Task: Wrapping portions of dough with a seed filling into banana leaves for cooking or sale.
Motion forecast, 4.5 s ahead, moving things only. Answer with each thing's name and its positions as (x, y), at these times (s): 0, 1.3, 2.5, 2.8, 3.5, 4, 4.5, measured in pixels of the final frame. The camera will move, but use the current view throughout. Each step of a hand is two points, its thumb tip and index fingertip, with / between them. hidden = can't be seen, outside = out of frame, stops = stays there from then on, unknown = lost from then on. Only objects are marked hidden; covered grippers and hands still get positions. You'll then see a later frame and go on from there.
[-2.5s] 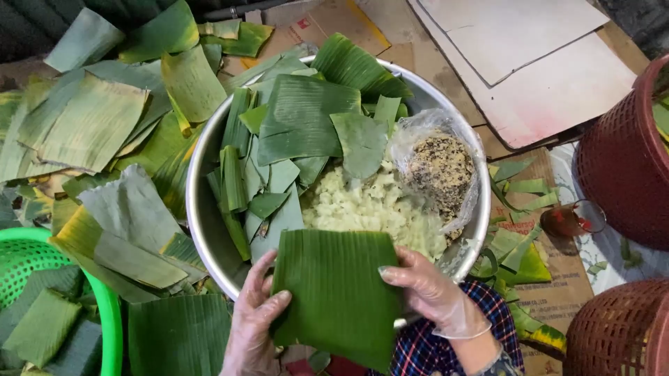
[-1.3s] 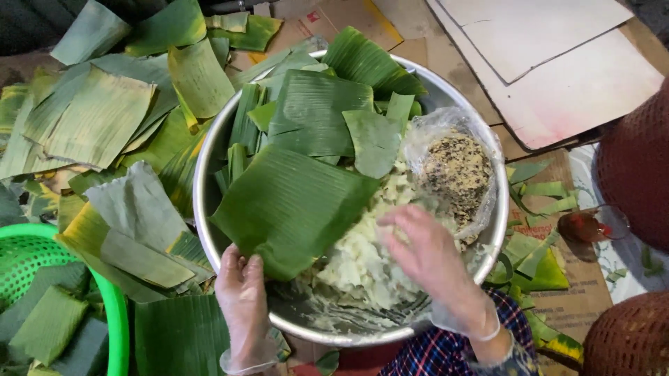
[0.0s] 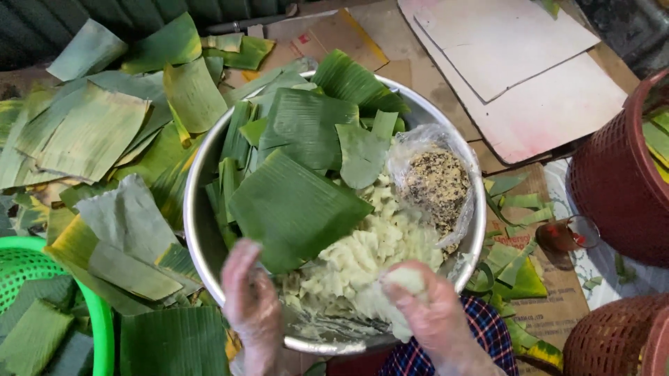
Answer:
pale dough portion: (403, 292) (329, 289) (325, 286) (332, 279) (322, 279) (324, 293) (318, 294)
left hand: (258, 265)/(255, 248) (324, 275)/(336, 268) (331, 276)/(335, 260) (309, 269)/(330, 250) (303, 269)/(331, 255) (295, 278)/(322, 249) (315, 280)/(310, 256)
right hand: (388, 289)/(387, 277) (333, 286)/(326, 280) (451, 158)/(449, 146) (375, 250)/(362, 240) (331, 289)/(317, 289) (324, 289)/(312, 269) (329, 308)/(322, 281)

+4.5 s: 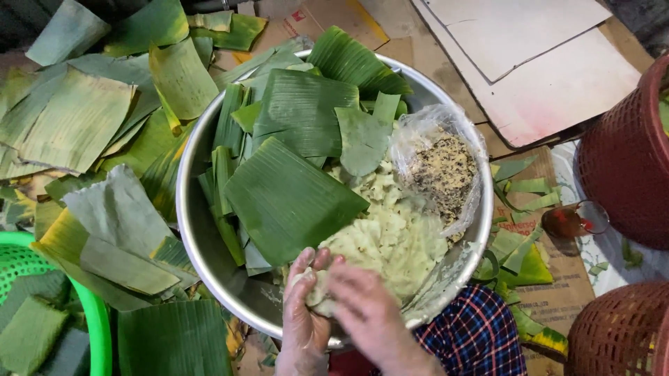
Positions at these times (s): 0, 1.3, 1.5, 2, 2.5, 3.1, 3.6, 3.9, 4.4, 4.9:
large green banana leaf piece: (292, 200) (292, 200) (292, 200) (282, 204) (289, 263) (306, 264) (309, 266) (277, 284) (265, 295) (262, 263)
curled banana leaf strip: hidden hidden hidden hidden hidden hidden hidden hidden (373, 228) (386, 157)
pale dough portion: (318, 291) (271, 290) (344, 283) (331, 277) (288, 298) (265, 283) (272, 295) (251, 297) (250, 297) (259, 272)
left hand: (315, 277)/(309, 250) (264, 273)/(249, 248) (351, 281)/(332, 244) (256, 224)/(255, 216) (254, 316)/(246, 271) (240, 281)/(272, 270) (248, 274)/(269, 263) (221, 280)/(249, 275) (230, 276)/(256, 263) (233, 275)/(261, 273)
right hand: (330, 307)/(322, 279) (369, 299)/(369, 260) (324, 312)/(337, 246) (326, 272)/(319, 247) (292, 288)/(287, 248) (308, 334)/(267, 297) (276, 278)/(267, 270) (290, 288)/(297, 216) (369, 186)/(349, 141) (264, 330)/(245, 284)

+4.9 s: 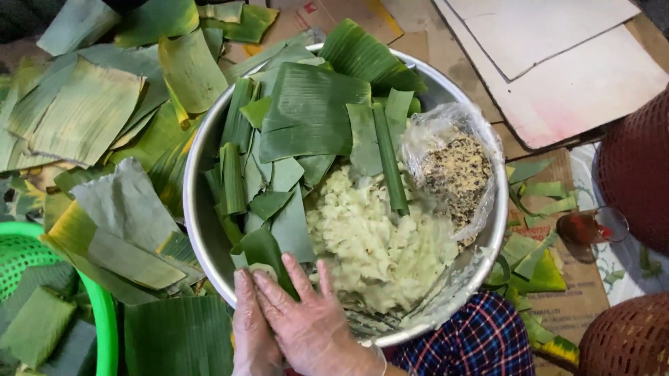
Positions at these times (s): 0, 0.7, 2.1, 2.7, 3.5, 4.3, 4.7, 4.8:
large green banana leaf piece: (267, 266) (293, 325) hidden hidden hidden hidden hidden hidden
small square banana leaf piece: (293, 228) (293, 228) (293, 228) (293, 228) (308, 275) (269, 236) stops
pale dough portion: (263, 276) (290, 310) hidden hidden hidden hidden hidden hidden
pale dough portion: hidden hidden hidden hidden hidden (384, 300) (312, 293) (314, 290)
left hand: (237, 280)/(266, 276) (272, 299)/(282, 285) (144, 359)/(114, 333) (263, 270)/(266, 256) (278, 288)/(258, 269) (312, 282)/(316, 263) (300, 273)/(314, 244) (309, 272)/(317, 251)
right hand: (269, 334)/(249, 288) (296, 326)/(284, 316) (360, 221)/(350, 206) (301, 239)/(306, 189) (346, 284)/(328, 266) (370, 294)/(366, 283) (306, 303)/(308, 278) (316, 292)/(324, 289)

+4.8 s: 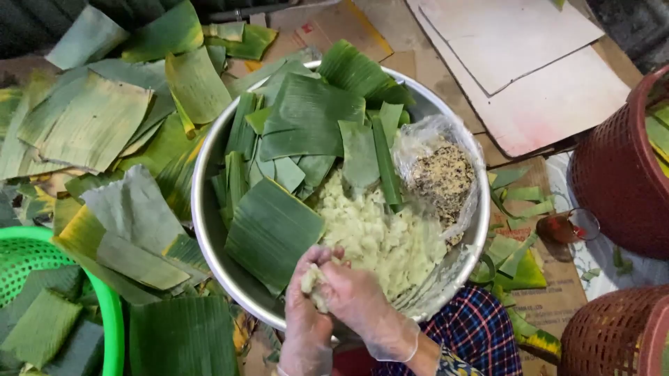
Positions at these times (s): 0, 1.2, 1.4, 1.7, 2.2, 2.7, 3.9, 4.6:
pale dough portion: (314, 285) (312, 282) (317, 283) (313, 280) (311, 285) (325, 277) (313, 279) (313, 287)
left hand: (310, 269)/(317, 251) (291, 266)/(322, 255) (315, 272)/(318, 262) (327, 275)/(314, 246) (317, 280)/(318, 263) (308, 270)/(325, 253) (299, 274)/(313, 246) (284, 293)/(299, 243)
right hand: (316, 285)/(323, 283) (330, 291)/(319, 281) (335, 284)/(322, 267) (379, 267)/(373, 251) (450, 177)/(442, 164) (458, 180)/(443, 174) (314, 283)/(313, 249) (324, 277)/(317, 262)

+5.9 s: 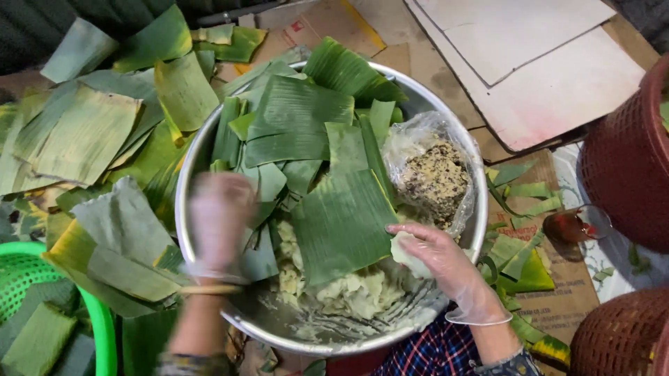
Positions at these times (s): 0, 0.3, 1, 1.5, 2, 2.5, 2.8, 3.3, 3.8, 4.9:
small square banana leaf piece: (345, 227) (345, 228) (317, 258) (317, 262) (312, 269) (322, 275) (326, 282) (315, 272) (316, 284) (305, 314)
pale dough portion: (411, 254) (411, 256) (301, 273) (301, 290) (297, 287) (307, 286) (314, 299) hidden hidden hidden
left hand: (222, 181)/(229, 188) (190, 196)/(175, 202) (276, 279)/(298, 263) (281, 274)/(311, 268) (270, 269)/(298, 262) (276, 270)/(295, 264) (294, 270)/(319, 286) (276, 273)/(301, 267) (293, 278)/(298, 268) (295, 304)/(314, 295)
right hand: (401, 244)/(390, 229) (402, 247)/(391, 232) (312, 276)/(300, 244) (320, 310)/(296, 274) (323, 331)/(302, 290) (313, 307)/(298, 295) (314, 301)/(306, 298) (302, 317)/(292, 277) (317, 311)/(317, 287) (304, 335)/(290, 298)

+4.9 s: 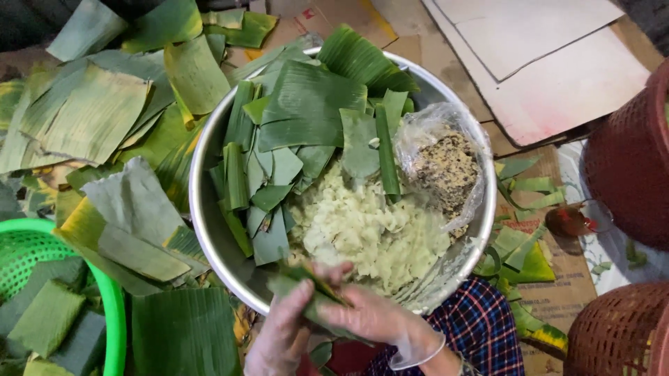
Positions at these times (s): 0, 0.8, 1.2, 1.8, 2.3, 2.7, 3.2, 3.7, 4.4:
dark split banana leaf piece: hidden hidden hidden (273, 243) (277, 206) (288, 213) stops
pale dough portion: hidden hidden hidden hidden (332, 271) (354, 285) (331, 292) (275, 276) (341, 286)
left hand: (308, 286)/(325, 279) outside/(81, 368) unknown
right hand: (316, 316)/(300, 282) (395, 304)/(388, 292) (385, 294)/(381, 285) (380, 296)/(377, 293) (337, 278)/(338, 267) (383, 302)/(352, 285) (334, 316)/(326, 271) (336, 272)/(320, 225) (374, 268)/(365, 242)

